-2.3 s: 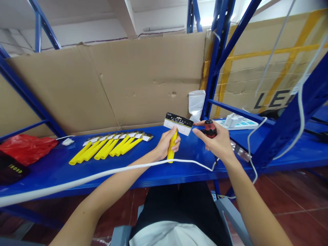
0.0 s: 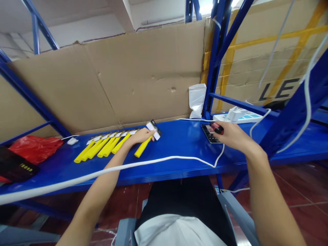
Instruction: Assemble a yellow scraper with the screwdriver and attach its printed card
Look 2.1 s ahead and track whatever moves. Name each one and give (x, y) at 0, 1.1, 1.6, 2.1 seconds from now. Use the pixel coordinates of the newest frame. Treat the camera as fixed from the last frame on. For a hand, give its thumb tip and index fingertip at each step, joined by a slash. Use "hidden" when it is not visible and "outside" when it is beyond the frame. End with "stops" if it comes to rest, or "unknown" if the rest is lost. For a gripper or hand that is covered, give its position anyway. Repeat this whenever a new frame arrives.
yellow scraper with printed card: (148, 139) (141, 146) stops
red and black screwdriver: (217, 128) (232, 119) (266, 117) (273, 116)
left hand: (160, 130)/(153, 140) (113, 147)/(112, 145) (94, 152)/(82, 149) (95, 153)/(87, 151)
right hand: (213, 133)/(215, 133) (220, 122)/(226, 124) (238, 120)/(248, 123) (239, 121)/(255, 121)

